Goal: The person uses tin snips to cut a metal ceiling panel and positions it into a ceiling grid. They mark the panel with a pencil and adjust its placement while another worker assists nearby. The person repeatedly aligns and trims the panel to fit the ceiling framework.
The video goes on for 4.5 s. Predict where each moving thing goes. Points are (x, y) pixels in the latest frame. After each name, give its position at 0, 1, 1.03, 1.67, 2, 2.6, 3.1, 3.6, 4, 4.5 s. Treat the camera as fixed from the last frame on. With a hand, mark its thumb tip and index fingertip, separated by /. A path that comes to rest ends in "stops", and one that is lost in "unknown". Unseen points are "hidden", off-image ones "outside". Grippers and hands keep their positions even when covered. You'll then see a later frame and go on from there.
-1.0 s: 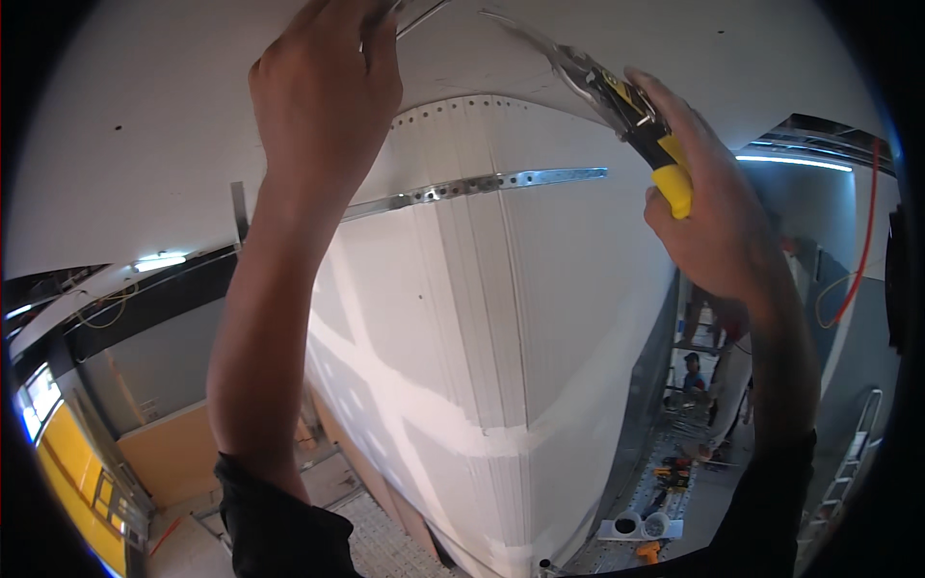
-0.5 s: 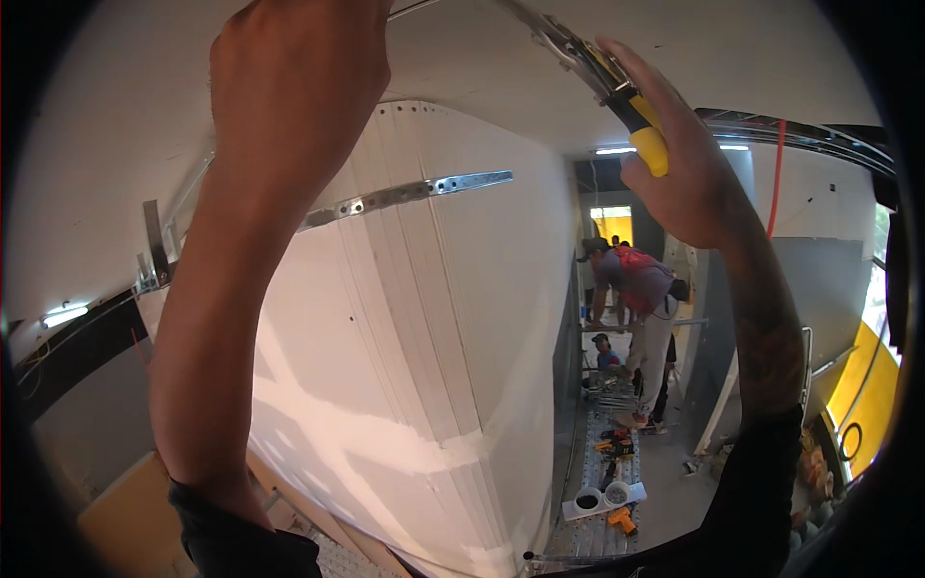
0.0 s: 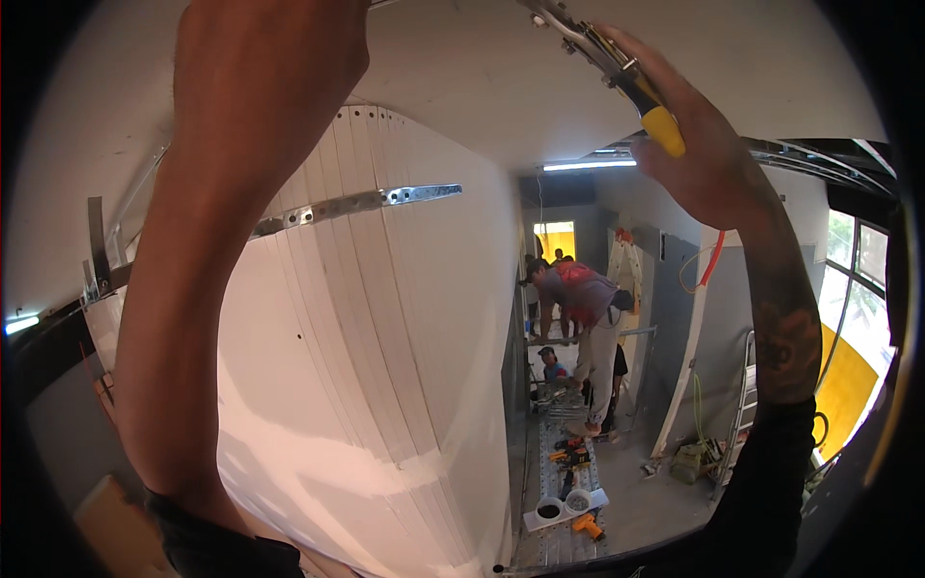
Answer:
yellow-handled tin snips: (622, 72) (638, 63) (637, 64) (632, 63) (635, 62) (633, 73) (608, 52) (595, 47) (583, 46) (648, 140)
thin metal strip: (382, 3) outside (395, 1) hidden hidden (401, 1) outside (364, 4) outside hidden
left hand: outside outside/(342, 3) outside/(341, 2) outside/(331, 1) outside outside outside (289, 14)/(279, 27) outside (376, 67)/(346, 49)
right hand: (649, 140)/(613, 37) (671, 138)/(623, 31) (671, 138)/(623, 31) (668, 137)/(621, 32) (670, 135)/(622, 31) (670, 145)/(616, 42) (646, 109)/(602, 19) (629, 116)/(599, 25) (630, 107)/(586, 20) (698, 211)/(678, 111)

